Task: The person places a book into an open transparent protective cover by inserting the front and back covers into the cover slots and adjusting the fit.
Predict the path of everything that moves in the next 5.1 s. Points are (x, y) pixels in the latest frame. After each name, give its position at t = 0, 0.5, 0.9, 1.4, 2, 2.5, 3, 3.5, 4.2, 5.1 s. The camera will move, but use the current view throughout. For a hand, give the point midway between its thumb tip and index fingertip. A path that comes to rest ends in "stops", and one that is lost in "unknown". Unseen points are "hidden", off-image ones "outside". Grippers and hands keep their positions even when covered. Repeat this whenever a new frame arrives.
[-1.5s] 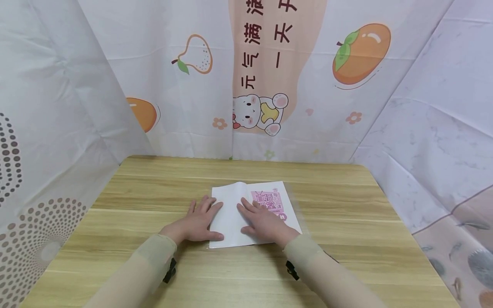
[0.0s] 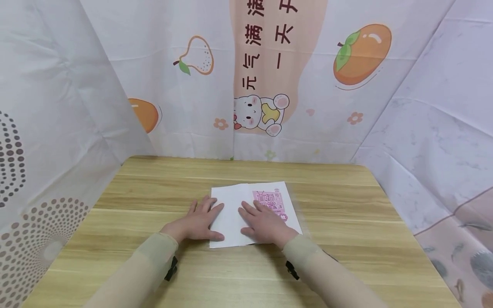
right hand: (244, 221) (246, 219) (250, 217) (258, 216) unknown

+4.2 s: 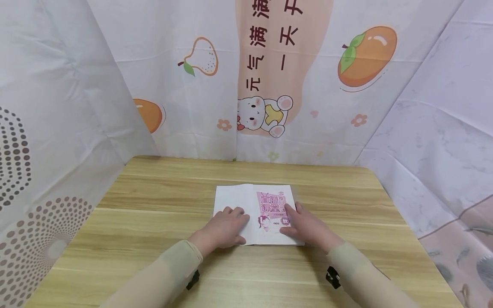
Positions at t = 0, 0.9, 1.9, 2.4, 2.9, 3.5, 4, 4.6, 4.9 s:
left hand: (251, 233) (251, 234) (259, 219) (259, 198) (252, 190) (247, 195) (230, 201) (222, 202) (219, 206)
right hand: (287, 218) (292, 208) (295, 189) (277, 195) (260, 218) (257, 232) (262, 237) (269, 235) (275, 236)

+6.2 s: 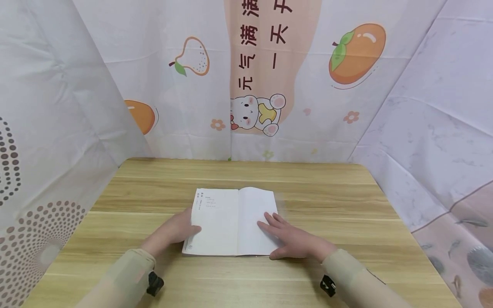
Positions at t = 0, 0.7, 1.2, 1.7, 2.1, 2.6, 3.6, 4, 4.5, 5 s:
white book with pink title page: (235, 222) (235, 221) (235, 222) (236, 221) (236, 221) (236, 221) (233, 216) (227, 216) (222, 217) (220, 218)
transparent book cover: (282, 214) (282, 214) (282, 214) (282, 214) (282, 220) (283, 221) (278, 225) (270, 225) stops
left hand: (199, 219) (244, 230) (253, 240) unknown

